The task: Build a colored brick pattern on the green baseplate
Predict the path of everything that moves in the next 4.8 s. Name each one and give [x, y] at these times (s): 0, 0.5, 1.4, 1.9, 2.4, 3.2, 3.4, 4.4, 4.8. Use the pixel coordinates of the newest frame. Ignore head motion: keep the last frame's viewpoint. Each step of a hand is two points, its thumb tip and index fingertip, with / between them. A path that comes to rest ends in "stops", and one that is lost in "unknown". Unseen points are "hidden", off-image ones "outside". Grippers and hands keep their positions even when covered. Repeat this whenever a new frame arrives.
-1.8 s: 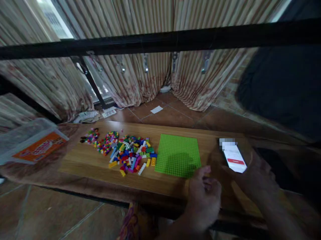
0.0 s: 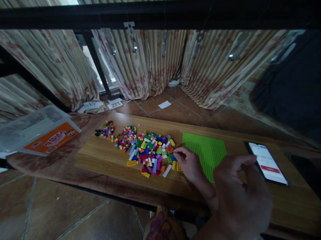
dark green brick: [173, 157] [171, 152] [219, 149] [218, 150] [218, 152] [210, 157] [206, 155] [203, 153] [202, 152]
right hand: [175, 153]/[172, 152] [175, 154]/[170, 149] [220, 152]/[216, 145] [222, 154]/[214, 147] [224, 155]/[217, 150] [215, 159]/[209, 155] [211, 158]/[206, 154] [208, 154]/[204, 153] [207, 153]/[202, 152]

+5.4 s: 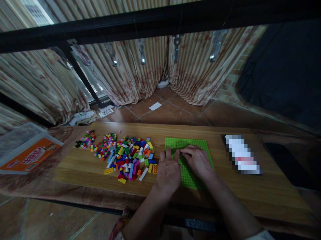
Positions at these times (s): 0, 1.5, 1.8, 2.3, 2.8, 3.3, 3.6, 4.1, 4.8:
wide yellow brick: [155, 169] [155, 169] [155, 169] [171, 155] [193, 150] [196, 149] [190, 151] stops
left hand: [179, 165]/[178, 152] [147, 137]/[144, 130] [139, 134]/[139, 130] [157, 138]/[158, 134] [189, 148]/[191, 150] [179, 148]/[181, 146] [177, 151]/[180, 146] [179, 157]/[185, 149] [182, 160]/[185, 152]
right hand: [183, 152]/[178, 153] [167, 161]/[167, 156] [153, 175]/[155, 159] [172, 159]/[170, 152] [195, 149]/[191, 148] [196, 151]/[193, 148] [191, 151]/[188, 149] [190, 152]/[187, 151] [189, 153]/[186, 152]

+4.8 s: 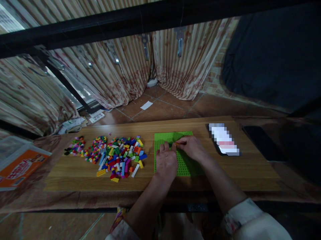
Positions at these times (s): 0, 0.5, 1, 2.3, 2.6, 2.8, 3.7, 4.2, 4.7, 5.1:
blue brick: [143, 157] [143, 157] [143, 157] [142, 157] [169, 144] [186, 136] [179, 149] [168, 150] stops
left hand: [170, 152]/[174, 145] [171, 152]/[173, 144] [171, 153]/[174, 144] [194, 154]/[197, 142] [168, 141]/[171, 132] [157, 141]/[158, 134] [164, 152]/[164, 143] stops
right hand: [177, 145]/[175, 144] [179, 143]/[177, 141] [178, 142]/[178, 144] [145, 159]/[141, 156] [171, 143]/[167, 138] [186, 139]/[185, 135] [181, 152]/[180, 151] [169, 152]/[171, 151] [171, 155]/[171, 155] [172, 151]/[172, 154]

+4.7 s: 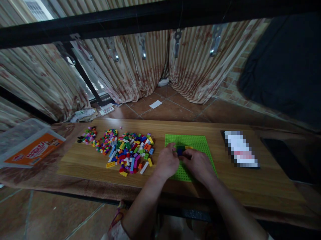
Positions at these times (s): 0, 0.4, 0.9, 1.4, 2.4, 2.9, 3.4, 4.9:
long white brick: [144, 167] [144, 167] [144, 167] [144, 167] [144, 167] [144, 167] [144, 167] [172, 150]
left hand: [175, 154]/[175, 144] [174, 153]/[175, 144] [173, 153]/[173, 144] [179, 148]/[175, 147] [182, 151]/[173, 154] [181, 149]/[175, 154] [217, 148]/[212, 167] [207, 144]/[206, 158]
right hand: [181, 157]/[181, 158] [183, 154]/[182, 156] [187, 152]/[185, 153] [196, 147]/[193, 148] [191, 150]/[187, 152] [192, 149]/[189, 151] [161, 165]/[159, 161] [178, 157]/[173, 154]

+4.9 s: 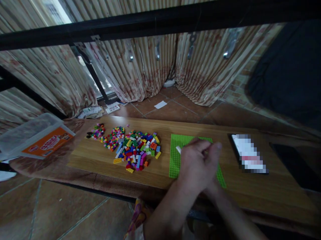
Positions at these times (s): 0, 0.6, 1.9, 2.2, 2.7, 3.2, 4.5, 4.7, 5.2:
long white brick: [179, 150] [197, 150] [189, 156] stops
left hand: [217, 145]/[215, 159] [197, 149]/[198, 154] [187, 153]/[181, 145] [187, 153]/[181, 145] [186, 153]/[181, 145] [187, 149]/[183, 145] [82, 137]/[99, 128] [79, 136]/[96, 128] [76, 138]/[85, 133]
right hand: [184, 157]/[180, 154] [198, 156]/[195, 148] [189, 162]/[187, 149] [192, 160]/[191, 148] [190, 161]/[189, 150] [194, 157]/[193, 146] [165, 158]/[162, 155] [158, 159]/[156, 156] [147, 154]/[147, 148]

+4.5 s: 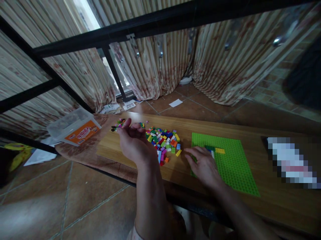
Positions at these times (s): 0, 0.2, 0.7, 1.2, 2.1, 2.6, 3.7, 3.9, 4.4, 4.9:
small pink brick: [167, 160] [167, 160] [167, 160] [167, 160] [166, 158] [213, 149] [206, 158] [205, 158] hidden hidden
left hand: [117, 128]/[130, 120] [115, 127]/[127, 120] [112, 128]/[119, 124] [109, 130]/[112, 127] [111, 130]/[111, 127] [178, 129]/[182, 130] [205, 157]/[205, 159] [204, 157]/[206, 159] [206, 157]/[206, 156] [206, 159]/[205, 156]
right hand: [186, 155]/[183, 152] [179, 156]/[176, 152] [167, 149]/[167, 144] [173, 146]/[169, 146] [163, 152]/[164, 150] [211, 152]/[212, 150] [213, 161]/[210, 159] [212, 161]/[210, 161] [220, 159]/[216, 157] [217, 157]/[214, 157]

